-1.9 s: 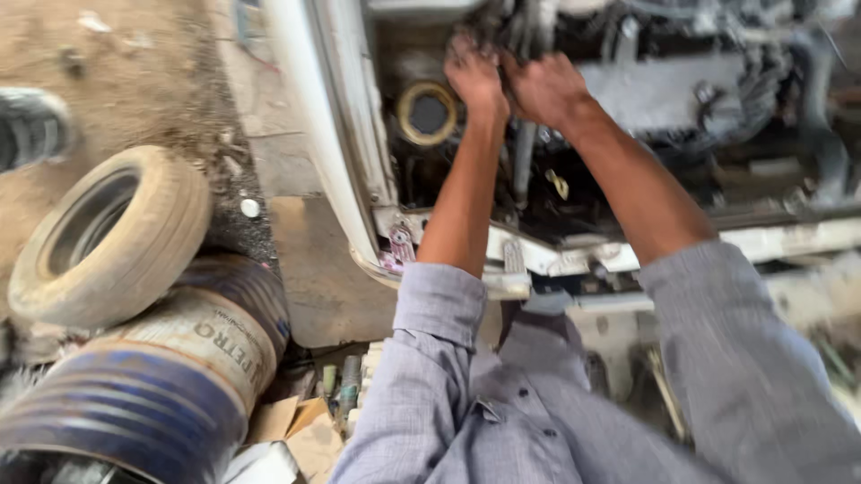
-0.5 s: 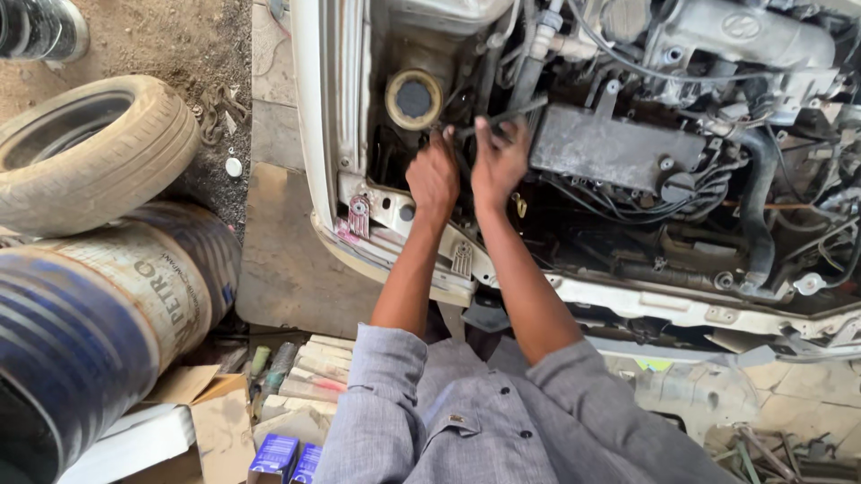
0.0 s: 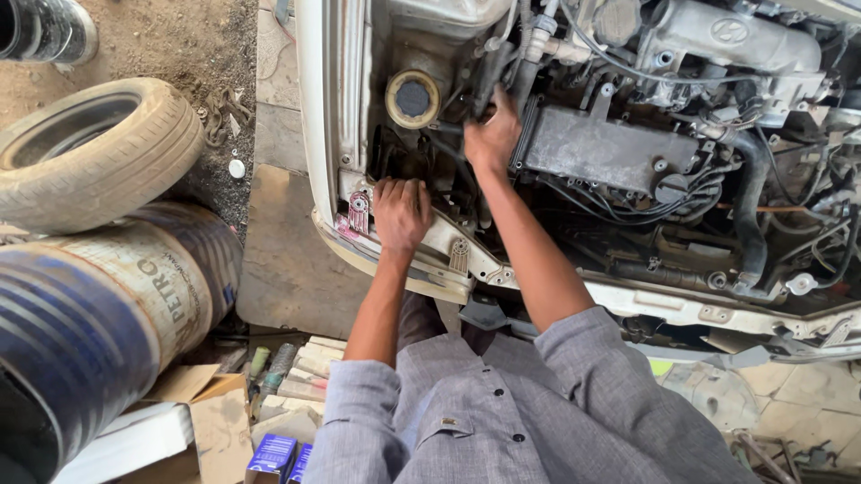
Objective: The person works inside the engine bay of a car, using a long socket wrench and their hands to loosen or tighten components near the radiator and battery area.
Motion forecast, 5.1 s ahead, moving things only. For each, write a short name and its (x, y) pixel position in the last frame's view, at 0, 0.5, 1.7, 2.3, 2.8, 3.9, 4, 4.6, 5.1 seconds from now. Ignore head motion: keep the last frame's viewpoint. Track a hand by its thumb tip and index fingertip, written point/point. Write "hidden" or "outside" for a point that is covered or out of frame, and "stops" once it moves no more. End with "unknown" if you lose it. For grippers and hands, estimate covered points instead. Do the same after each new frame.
long T-handle socket wrench: (492, 102) (484, 113) (478, 109) (480, 112) (483, 98) (477, 102) (475, 100) (487, 115) (481, 102)
left hand: (422, 181)/(419, 181) (420, 185)/(416, 182) (415, 183)/(413, 182) (415, 182)/(413, 182) (416, 179)/(413, 180) (405, 182)/(402, 182) stops
right hand: (468, 110)/(499, 79) (491, 113)/(481, 107) (460, 119)/(461, 111) (491, 117)/(475, 108) (466, 109)/(480, 82) (462, 80)/(479, 100) (459, 83)/(480, 94) (466, 125)/(495, 79) (490, 122)/(486, 88)

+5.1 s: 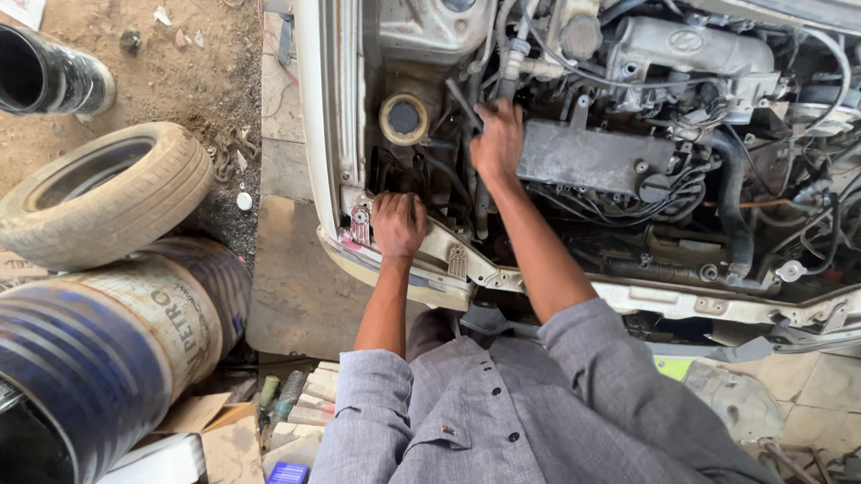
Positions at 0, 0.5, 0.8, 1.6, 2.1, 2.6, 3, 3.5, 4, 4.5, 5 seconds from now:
right hand: (486, 139)/(480, 108) (478, 126)/(473, 124) (472, 107)/(489, 103) (456, 133)/(452, 114) (484, 134)/(473, 110) (461, 107)/(493, 86) (474, 134)/(463, 119) (460, 121)/(500, 78) (487, 136)/(473, 116) (474, 141)/(477, 84) (462, 123)/(472, 127)

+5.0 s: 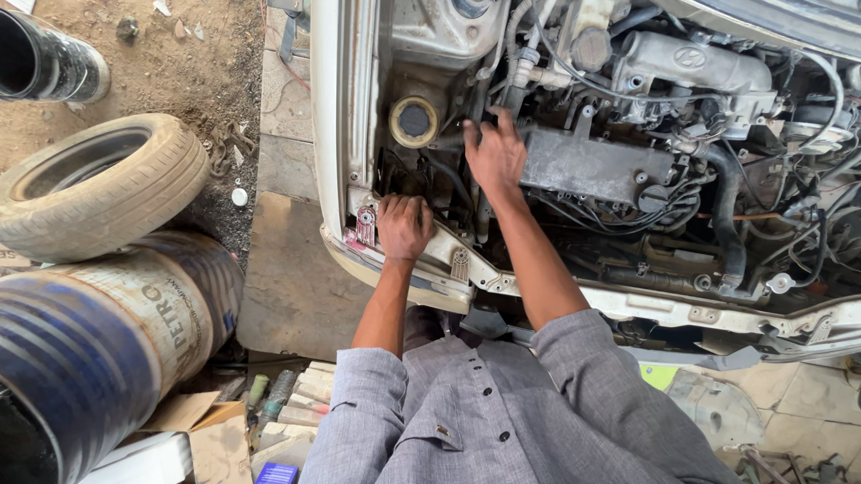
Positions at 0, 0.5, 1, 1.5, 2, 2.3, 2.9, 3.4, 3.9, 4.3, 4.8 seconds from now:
long T-handle socket wrench: (480, 129) (475, 124) (480, 105) (481, 135) (486, 124) (487, 125) (482, 128) (490, 115) (479, 121) stops
right hand: (472, 131)/(481, 134) (476, 138)/(478, 112) (475, 133)/(477, 99) (490, 143)/(482, 129) (492, 128)/(479, 120) (478, 126)/(479, 119) (489, 127)/(487, 124) (497, 135)/(490, 133) (498, 127)/(481, 115) (488, 127)/(475, 109) (500, 144)/(486, 122)

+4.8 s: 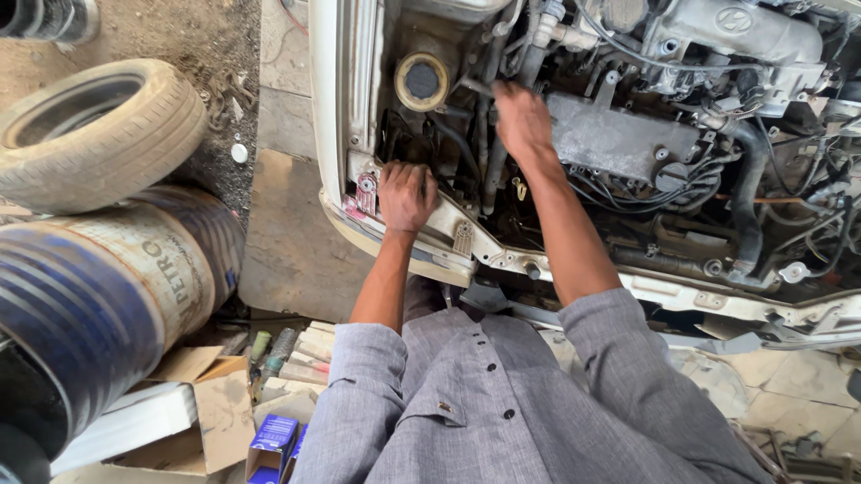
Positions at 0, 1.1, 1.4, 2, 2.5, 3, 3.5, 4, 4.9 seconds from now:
long T-handle socket wrench: (492, 93) (517, 189) (495, 185) (461, 201) (451, 192) (436, 168) (430, 166) (425, 167) (466, 152)
left hand: (427, 172)/(425, 169) (425, 171)/(423, 169) (424, 177)/(422, 173) (424, 176)/(423, 173) (421, 174)/(421, 174) (434, 175)/(418, 149) (436, 169)/(420, 150) (423, 166)/(417, 172) (432, 163)/(421, 169)
right hand: (515, 112)/(501, 87) (511, 193)/(518, 192) (496, 195)/(497, 189) (473, 214)/(471, 205) (461, 197)/(461, 176) (441, 182)/(448, 170) (437, 172)/(445, 169) (434, 177)/(431, 161) (454, 151)/(491, 140)

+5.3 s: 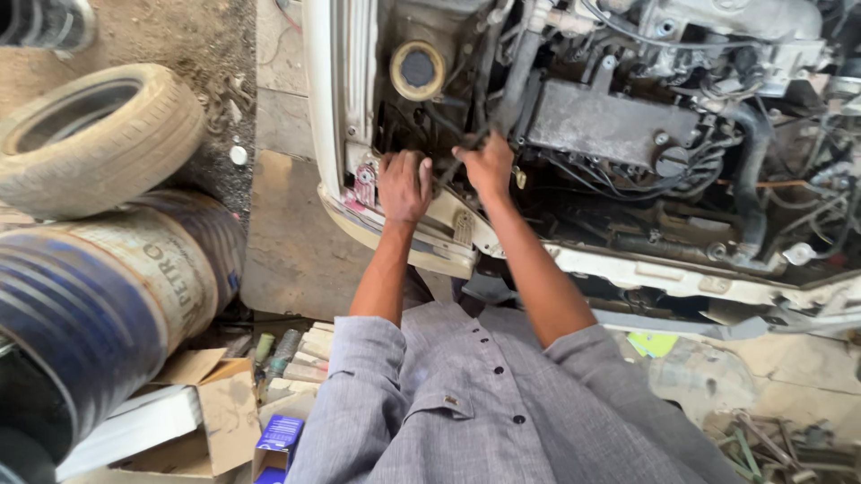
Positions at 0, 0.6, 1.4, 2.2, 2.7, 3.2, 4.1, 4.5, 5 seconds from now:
long T-handle socket wrench: (464, 156) (447, 162) (471, 130) (440, 150) (442, 165) (449, 160) (452, 142) (446, 156) (458, 148)
left hand: (426, 157)/(421, 159) (430, 168)/(421, 164) (435, 172)/(415, 150) (433, 175)/(409, 144) (427, 174)/(419, 160) (430, 178)/(404, 149) (421, 179)/(415, 169) (423, 179)/(410, 157) (424, 178)/(419, 168)
right hand: (451, 149)/(471, 133) (466, 163)/(452, 144) (473, 155)/(477, 119) (450, 167)/(444, 149) (451, 167)/(447, 154) (440, 159)/(488, 135) (447, 150)/(468, 107) (467, 152)/(439, 154) (455, 159)/(474, 122)

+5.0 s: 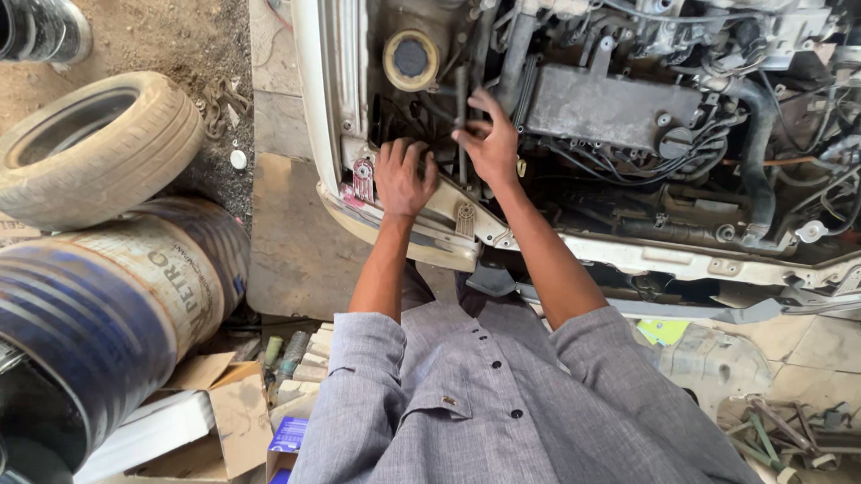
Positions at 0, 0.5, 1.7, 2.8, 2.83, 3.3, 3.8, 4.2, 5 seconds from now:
long T-handle socket wrench: (461, 125) (448, 133) (451, 131) (456, 129) (455, 137) (448, 142) (424, 140) (460, 148) (739, 90)
left hand: (429, 154)/(424, 144) (427, 152)/(414, 117) (428, 148)/(416, 127) (426, 154)/(399, 120) (426, 155)/(403, 122) (432, 160)/(418, 153) (425, 156)/(415, 154) (422, 155)/(413, 157) (418, 151)/(408, 159)
right hand: (459, 136)/(476, 98) (466, 141)/(442, 123) (473, 133)/(453, 124) (479, 138)/(457, 119) (474, 140)/(454, 128) (445, 135)/(454, 115) (440, 154)/(425, 132) (465, 156)/(463, 148) (716, 102)/(720, 98)

